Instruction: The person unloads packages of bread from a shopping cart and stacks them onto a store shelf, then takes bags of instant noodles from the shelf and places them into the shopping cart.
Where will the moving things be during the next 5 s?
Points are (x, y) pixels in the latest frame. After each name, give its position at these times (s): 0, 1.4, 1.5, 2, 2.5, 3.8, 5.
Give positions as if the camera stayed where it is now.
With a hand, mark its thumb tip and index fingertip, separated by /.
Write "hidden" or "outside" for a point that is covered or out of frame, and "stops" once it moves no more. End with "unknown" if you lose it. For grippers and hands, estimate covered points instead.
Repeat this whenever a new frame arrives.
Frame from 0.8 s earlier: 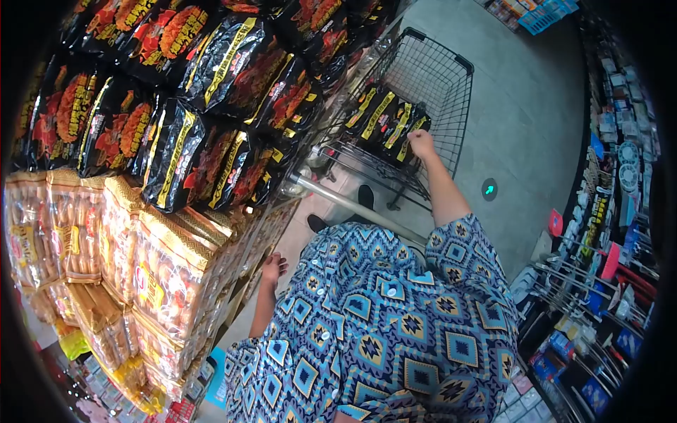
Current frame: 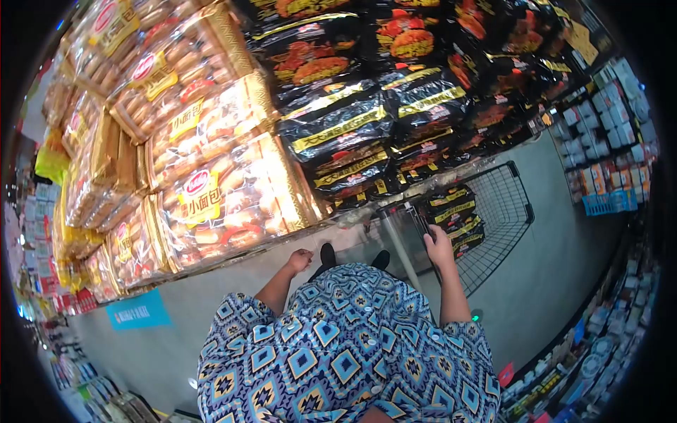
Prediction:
metal wire shopping cart: (465, 227) (483, 229) (486, 229) (498, 236) (502, 229) (511, 213) (511, 213)
black bag of instant noodles: hidden (506, 18) (506, 18) (506, 18) (506, 18) (506, 18) (536, 9)
left hand: (313, 252)/(312, 255) (324, 252)/(323, 254) (325, 251)/(324, 254) (398, 220)/(406, 232) (414, 218)/(419, 227) (350, 235)/(349, 236) (351, 225)/(353, 225)
right hand: (427, 236)/(432, 226) (431, 238)/(427, 227) (432, 238)/(429, 227) (445, 255)/(442, 243) (456, 243)/(462, 235) (556, 84)/(557, 76) unknown

